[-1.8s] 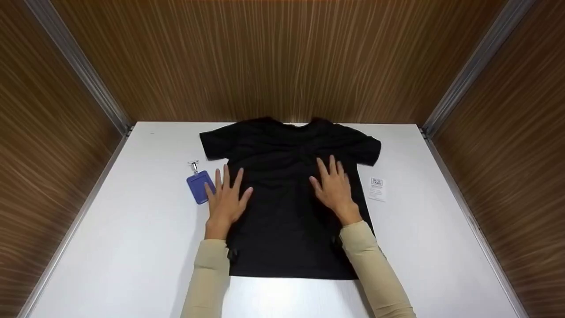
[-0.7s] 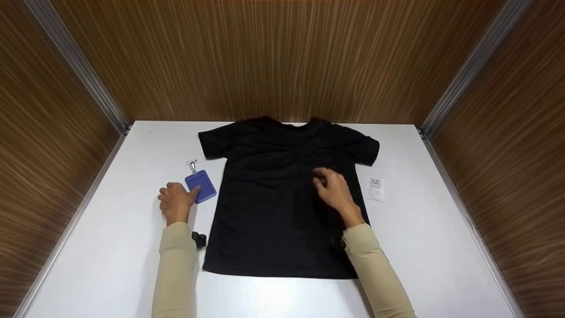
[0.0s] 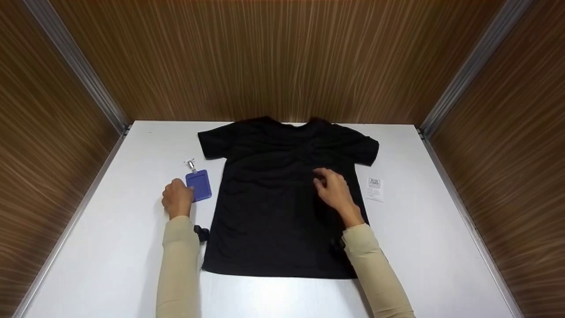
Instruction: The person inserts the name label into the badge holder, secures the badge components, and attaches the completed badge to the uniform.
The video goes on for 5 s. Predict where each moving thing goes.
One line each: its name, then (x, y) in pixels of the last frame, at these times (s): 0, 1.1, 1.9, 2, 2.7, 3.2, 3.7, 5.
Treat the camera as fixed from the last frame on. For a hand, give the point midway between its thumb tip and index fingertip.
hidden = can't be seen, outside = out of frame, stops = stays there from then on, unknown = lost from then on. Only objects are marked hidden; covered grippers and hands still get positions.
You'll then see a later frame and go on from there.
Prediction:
blue badge holder: (199, 185) (202, 177) (233, 181) (237, 182) (254, 194) (263, 201) (267, 203) (269, 205)
metal badge clip with strap: (191, 165) (215, 155) (254, 162) (259, 164) (281, 181) (291, 194) (295, 198) (294, 202)
left hand: (193, 186) (196, 172) (228, 171) (233, 172) (253, 182) (264, 188) (268, 189) (269, 190)
right hand: (319, 173) (322, 173) (321, 173) (320, 173) (314, 177) (311, 178) (305, 185) (301, 199)

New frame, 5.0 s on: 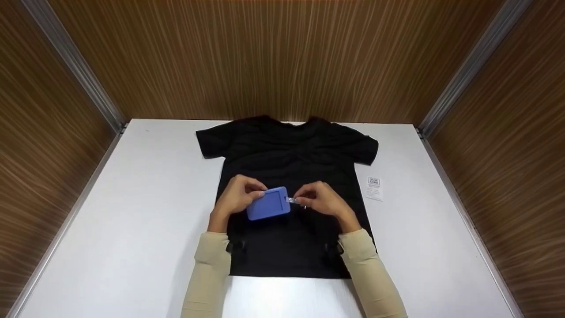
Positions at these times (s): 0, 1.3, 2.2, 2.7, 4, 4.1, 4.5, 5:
blue badge holder: (268, 204) (270, 201) (278, 195) (283, 195) (276, 202) stops
metal badge clip with strap: (294, 201) (296, 198) (298, 188) (295, 189) (291, 202) stops
left hand: (269, 189) (271, 188) (275, 190) (278, 192) (286, 197) (287, 197) (290, 199) (289, 201)
right hand: (301, 198) (302, 196) (302, 184) (299, 185) (296, 199) (296, 200) (299, 203) (298, 204)

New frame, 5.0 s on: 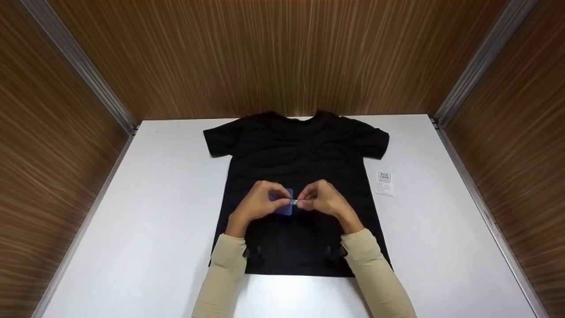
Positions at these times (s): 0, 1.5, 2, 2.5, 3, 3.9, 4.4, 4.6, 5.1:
blue badge holder: (282, 202) (285, 204) (283, 202) (283, 199) (288, 192) (289, 187) (292, 198) stops
metal badge clip with strap: (297, 202) (296, 201) (296, 201) hidden hidden hidden (292, 185) stops
left hand: (294, 199) (297, 200) (295, 200) (295, 194) (295, 184) stops
right hand: (304, 202) (301, 200) (299, 201) (299, 197) (297, 189) (296, 186) stops

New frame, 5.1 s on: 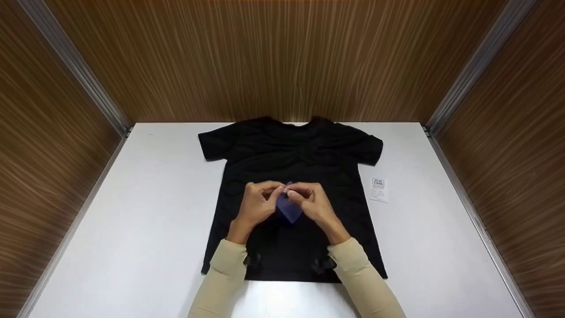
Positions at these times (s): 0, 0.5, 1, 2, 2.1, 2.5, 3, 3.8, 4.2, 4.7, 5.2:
blue badge holder: (290, 205) (287, 203) (288, 201) (284, 192) (285, 192) (286, 192) (287, 192) (287, 195) (284, 188) (282, 184) (280, 183)
metal badge clip with strap: (286, 190) (285, 188) (287, 188) (289, 186) (289, 186) (291, 186) (291, 187) (292, 186) (299, 182) (306, 179) (306, 179)
right hand: (290, 190) (291, 188) (292, 187) (297, 183) (297, 184) (299, 184) (299, 184) (300, 184) (306, 180) (313, 177) (314, 177)

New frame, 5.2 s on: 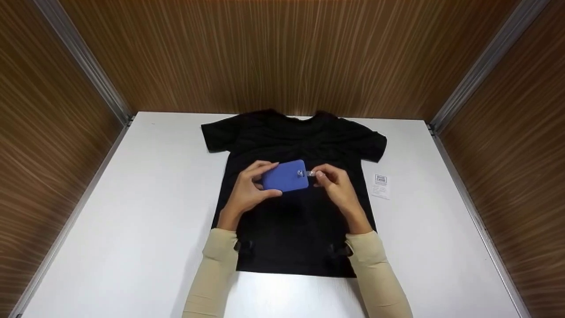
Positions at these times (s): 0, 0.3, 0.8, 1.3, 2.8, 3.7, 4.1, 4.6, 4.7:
metal badge clip with strap: (310, 173) (310, 173) (312, 174) (312, 176) (321, 179) stops
right hand: (318, 172) (318, 172) (319, 172) (318, 174) (332, 175) stops

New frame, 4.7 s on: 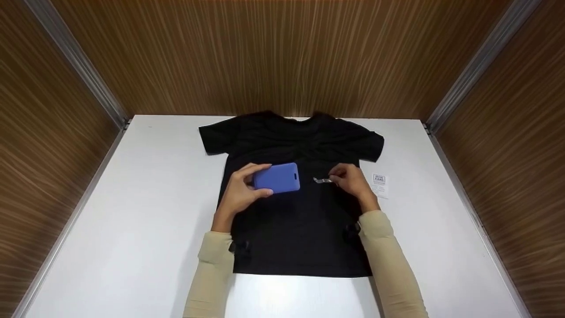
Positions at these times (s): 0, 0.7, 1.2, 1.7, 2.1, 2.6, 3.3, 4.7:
blue badge holder: (275, 178) (282, 184) (288, 188) (289, 189) (290, 189) (290, 190) (292, 191) (294, 192)
left hand: (276, 176) (283, 181) (290, 185) stops
right hand: (335, 174) (321, 178) (318, 179) (316, 181) (315, 183) (312, 184) stops

